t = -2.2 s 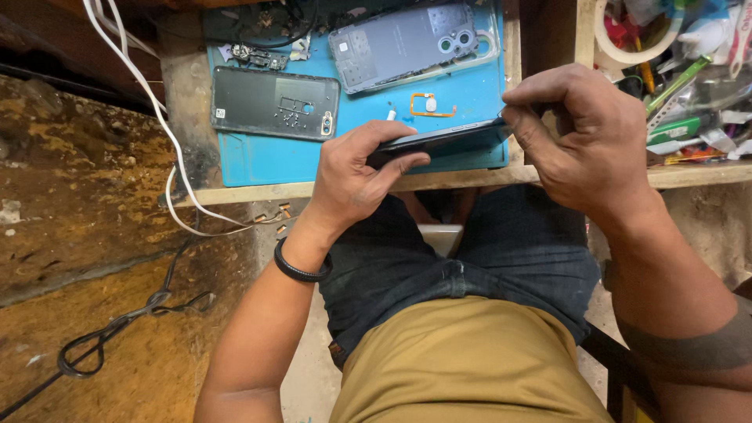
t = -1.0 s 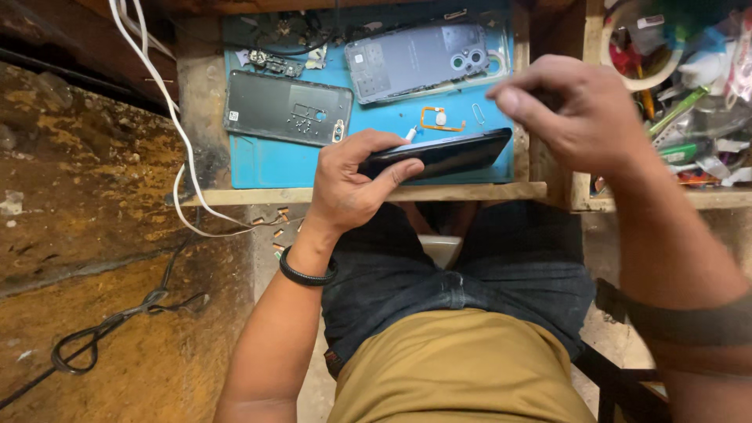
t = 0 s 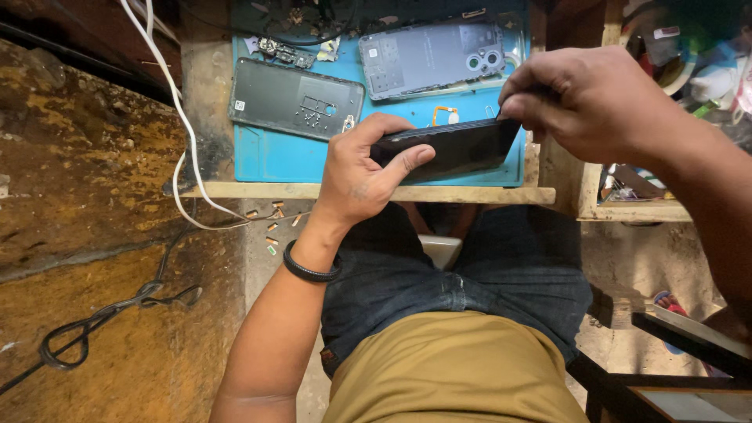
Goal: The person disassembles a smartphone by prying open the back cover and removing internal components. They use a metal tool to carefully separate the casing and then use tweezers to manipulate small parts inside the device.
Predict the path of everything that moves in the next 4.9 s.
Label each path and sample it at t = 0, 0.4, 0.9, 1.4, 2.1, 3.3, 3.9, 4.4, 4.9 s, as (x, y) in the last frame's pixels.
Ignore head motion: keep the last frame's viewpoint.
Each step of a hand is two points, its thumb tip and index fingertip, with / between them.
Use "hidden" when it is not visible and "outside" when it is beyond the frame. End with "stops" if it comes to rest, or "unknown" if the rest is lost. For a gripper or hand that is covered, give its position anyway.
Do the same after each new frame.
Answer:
black smartphone: (447, 150) (448, 150) (451, 152) (454, 151) (428, 86) (441, 94) (468, 111) (491, 100) (520, 130)
small SIM card tray: (499, 116) (486, 70) (474, 56) (463, 43) stops
left hand: (430, 151)/(417, 135) (429, 152)/(416, 136) (432, 157)/(421, 139) (433, 157)/(423, 137) (424, 62)/(414, 46) (458, 78)/(422, 31) (496, 107)/(456, 41) (540, 134)/(496, 17) (529, 171)/(560, 35)
right hand: (507, 110)/(509, 99) (492, 69)/(500, 56) (454, 58)/(461, 41) (516, 69)/(522, 31) (485, 166)/(466, 124) (483, 164)/(472, 139) (517, 122)/(530, 59) (554, 101)/(554, 87) (569, 160)/(554, 75)

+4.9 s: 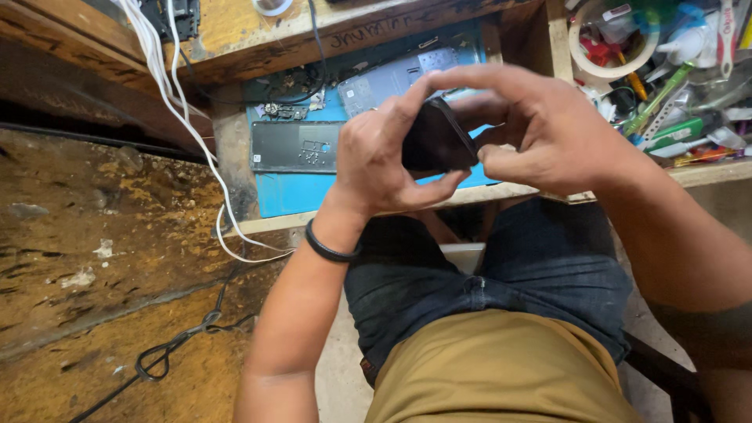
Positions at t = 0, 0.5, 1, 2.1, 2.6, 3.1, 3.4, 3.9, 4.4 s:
black smartphone: (437, 137) (407, 92) (377, 119) (400, 126) (414, 122) (420, 117) (421, 132) (423, 149) (421, 162)
left hand: (464, 168)/(431, 68) (440, 157)/(324, 99) (375, 127)/(369, 103) (440, 174)/(353, 95) (436, 178)/(367, 87) (416, 178)/(370, 79) (397, 181)/(394, 79) (392, 167)/(400, 130) (405, 168)/(392, 145)
right hand: (485, 152)/(447, 94) (500, 105)/(488, 85) (451, 163)/(448, 153) (432, 125)/(413, 49) (451, 96)/(436, 67) (473, 86)/(465, 72) (476, 110)/(439, 67) (499, 137)/(476, 125) (494, 159)/(466, 138)

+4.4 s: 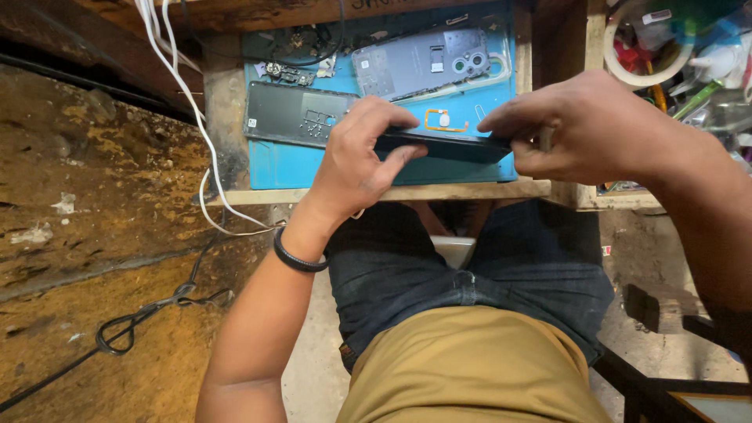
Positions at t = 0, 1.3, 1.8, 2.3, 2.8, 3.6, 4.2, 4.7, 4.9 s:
black smartphone: (437, 146) (413, 139) (408, 139) (393, 162) (433, 176) (439, 175) (432, 175) stops
black inner phone frame: hidden hidden hidden hidden (451, 172) (445, 165) (444, 144) (467, 95) (470, 75)
left hand: (418, 150)/(410, 123) (408, 153)/(388, 111) (412, 153)/(383, 105) (399, 187)/(371, 130) (402, 196)/(397, 181) (419, 206)/(411, 166) (437, 204)/(398, 128) (440, 201)/(390, 138) (438, 202)/(387, 136)
right hand: (516, 153)/(489, 126) (480, 153)/(459, 129) (457, 147)/(437, 134) (412, 180)/(388, 147) (502, 208)/(503, 150) (503, 196)/(509, 152) (513, 150)/(517, 125) (546, 89)/(548, 98) (557, 72)/(552, 87)

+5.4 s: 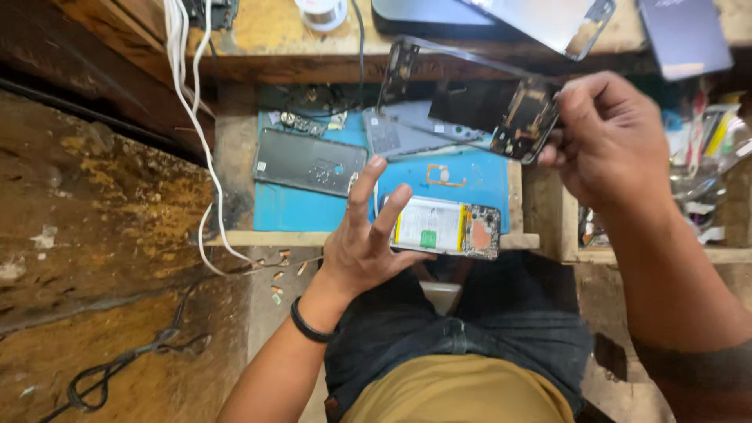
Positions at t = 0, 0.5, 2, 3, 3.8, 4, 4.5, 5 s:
black smartphone: (437, 227) (438, 227) (437, 217) (475, 238) (474, 270) (473, 268) (472, 263) (465, 277)
black inner phone frame: (470, 100) (468, 11) (441, 118) stops
left hand: (434, 253)/(404, 191) (434, 256)/(403, 194) (420, 250)/(423, 203) (476, 285)/(436, 214) (465, 284)/(480, 254) (467, 289)/(478, 252) (475, 294)/(467, 244) (464, 293)/(476, 255)
right hand: (577, 88)/(566, 101) (572, 18)/(554, 41) (541, 208)/(533, 199) (547, 223)/(524, 206) (534, 231)/(530, 205) (512, 259)/(519, 248) (499, 258)/(505, 240) (493, 262)/(505, 248)

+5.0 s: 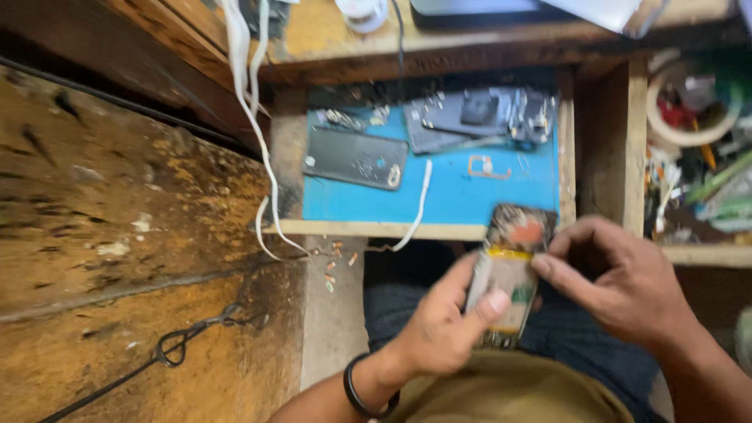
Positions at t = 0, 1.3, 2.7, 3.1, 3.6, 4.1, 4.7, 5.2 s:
black smartphone: (509, 276) (484, 237) (494, 225) (477, 234) (462, 187) (452, 158) (507, 160) (514, 164)
left hand: (505, 294)/(521, 255) (484, 263)/(484, 242) (477, 256)/(484, 243) (465, 249)/(498, 205) (497, 224)/(448, 141) (469, 162)/(458, 105) (539, 157)/(555, 117) (548, 162)/(567, 126)
right hand: (542, 262)/(556, 248) (556, 280)/(561, 261) (557, 278)/(537, 251) (532, 274)/(505, 254) (690, 221)/(688, 208) (717, 165)/(728, 148) (577, 160)/(585, 135) (575, 157)/(583, 139)

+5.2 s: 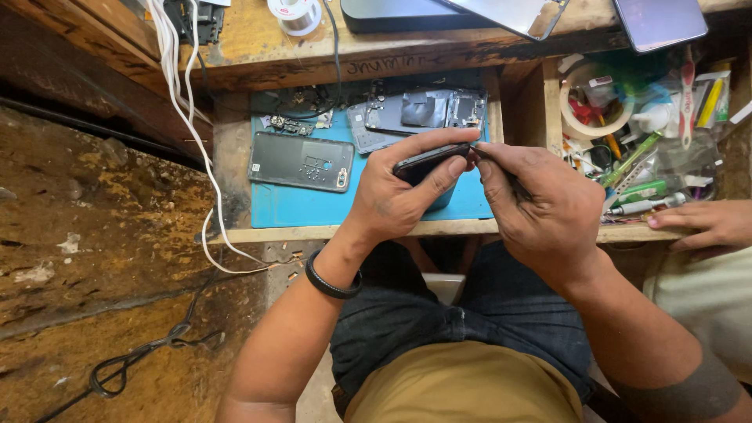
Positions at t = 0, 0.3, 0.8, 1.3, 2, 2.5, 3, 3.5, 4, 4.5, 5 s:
black smartphone: (431, 170) (433, 171) (432, 177) (437, 180) (454, 176) (449, 178) (459, 175) (460, 178) (472, 174) (441, 172) (440, 167)
thin metal prying tool: (479, 154) (478, 156) (479, 164) (486, 167) (494, 162) (511, 145) (499, 141) (499, 146) (507, 144) (502, 144) (508, 146)
left hand: (460, 167)/(472, 134) (463, 170)/(473, 137) (467, 186)/(477, 150) (470, 190)/(483, 159) (488, 182)/(491, 153) (414, 120)/(482, 118) (437, 110)/(477, 114) (440, 120)/(477, 123) (455, 127)/(472, 120) (425, 137)/(431, 119) (445, 132)/(445, 122)
right hand: (481, 161)/(485, 144) (485, 161)/(488, 143) (487, 176)/(487, 157) (500, 182)/(494, 160) (505, 191)/(502, 151) (514, 158)/(515, 136) (501, 154)/(504, 135) (499, 161)/(504, 143) (510, 156)/(519, 139) (503, 157)/(511, 138) (494, 163)/(507, 138)

